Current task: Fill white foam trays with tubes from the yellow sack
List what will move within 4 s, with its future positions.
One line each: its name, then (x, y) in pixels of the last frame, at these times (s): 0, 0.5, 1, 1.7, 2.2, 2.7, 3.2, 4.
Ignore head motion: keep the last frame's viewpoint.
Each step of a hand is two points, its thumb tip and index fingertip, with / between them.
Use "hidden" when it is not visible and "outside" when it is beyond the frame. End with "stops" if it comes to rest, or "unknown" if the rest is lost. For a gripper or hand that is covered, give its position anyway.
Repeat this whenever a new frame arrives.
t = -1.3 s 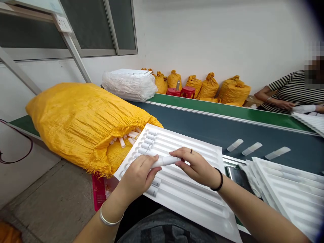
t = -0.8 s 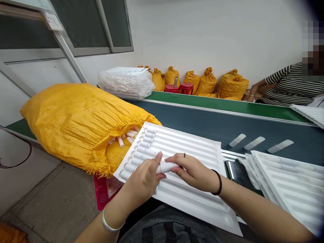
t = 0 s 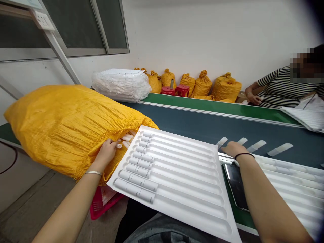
white plastic tube: (242, 141) (272, 147) stops
short white tube base: (223, 165) (261, 153) stops
white plastic tube: (117, 145) (115, 166) hidden hidden (178, 151) (245, 143) (255, 149) (255, 149)
short white tube base: hidden (148, 159) (163, 167) (173, 171) (188, 153) (213, 154) (246, 155) (246, 155)
short white tube base: hidden hidden hidden hidden hidden (150, 185) (149, 185) (160, 161)
left hand: (118, 145)/(120, 143) (133, 160)/(131, 151) (151, 176)/(154, 159) (156, 180)/(160, 162) (155, 176)/(149, 150) (115, 159)/(114, 153) unknown
right hand: (220, 147)/(224, 151) (151, 161)/(151, 160) (172, 169)/(160, 161) (177, 172)/(170, 163) (188, 153)/(187, 147) (220, 146)/(224, 150) (153, 193)/(154, 189) (168, 165)/(159, 158)

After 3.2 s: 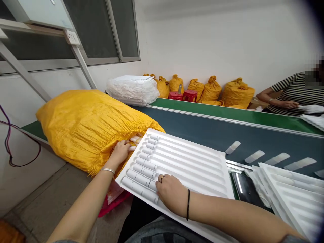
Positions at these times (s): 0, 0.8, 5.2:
short white tube base: (154, 186) (166, 161) hidden
right hand: (157, 193)/(158, 190) (173, 166)/(165, 158) (243, 202)/(236, 194)

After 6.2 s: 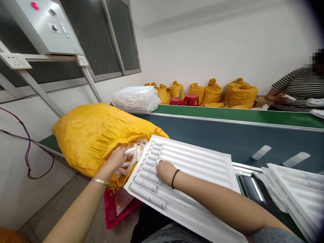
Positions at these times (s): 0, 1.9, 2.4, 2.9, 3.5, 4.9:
white plastic tube: (130, 151) hidden (268, 119) (251, 156) stops
short white tube base: (157, 164) hidden hidden hidden (239, 158) (239, 158)
white plastic tube: hidden hidden hidden hidden (122, 153) (201, 171)
short white tube base: hidden hidden hidden hidden (159, 139) (211, 170)

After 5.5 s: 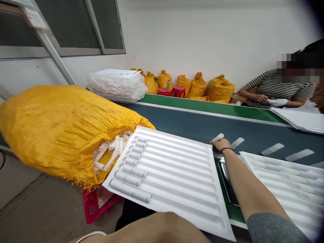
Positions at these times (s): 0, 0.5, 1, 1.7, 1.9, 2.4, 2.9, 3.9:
white plastic tube: (219, 137) (223, 145) stops
short white tube base: (213, 142) (217, 151) stops
white plastic tube: hidden hidden (94, 154) (115, 180) (114, 191) hidden (171, 150) (209, 143)
short white tube base: hidden hidden (134, 179) hidden hidden (144, 181) (181, 150) (205, 150)
right hand: (213, 140)/(215, 141) (188, 151)/(188, 153) (146, 174)/(145, 171) (161, 165)/(150, 159) (167, 169)/(155, 163) (166, 168)/(160, 161) (187, 148)/(187, 144) (146, 199)/(146, 194)

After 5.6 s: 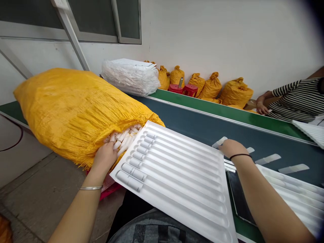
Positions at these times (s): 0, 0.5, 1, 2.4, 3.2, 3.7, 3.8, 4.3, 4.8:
white plastic tube: (116, 144) (127, 160) (135, 169) (223, 140) stops
short white tube base: hidden (137, 177) (149, 168) (219, 146) stops
white plastic tube: hidden hidden hidden hidden (117, 151) (135, 171) (136, 175) (140, 176) (200, 125)
short white tube base: hidden hidden hidden hidden (144, 159) (146, 180) (145, 185) hidden (195, 128)
left hand: (119, 147)/(117, 136) (129, 161)/(133, 152) (143, 175)/(146, 156) unknown

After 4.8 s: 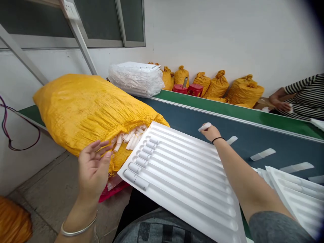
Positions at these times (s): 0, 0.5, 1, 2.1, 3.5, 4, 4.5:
short white tube base: (201, 129) (209, 135) (220, 143) stops
white plastic tube: hidden hidden (121, 140) (143, 154) (194, 127) (196, 128) (196, 128)
short white tube base: (142, 184) (142, 184) (140, 183) (168, 155) (190, 133) stops
white plastic tube: hidden hidden hidden hidden (121, 141) (133, 150) (140, 153)
short white tube base: hidden hidden hidden hidden (155, 141) (155, 141) (163, 153)
left hand: (114, 152)/(103, 141) (116, 154)/(117, 149) (123, 146)/(125, 138) (145, 158)/(141, 151) (123, 146)/(120, 142) (131, 152)/(133, 145) (140, 155)/(134, 148)
right hand: (199, 132)/(199, 130) (191, 146)/(193, 146) (144, 187)/(145, 184) (174, 158)/(169, 152) (191, 123)/(191, 122) (158, 143)/(159, 144) (167, 156)/(161, 149)

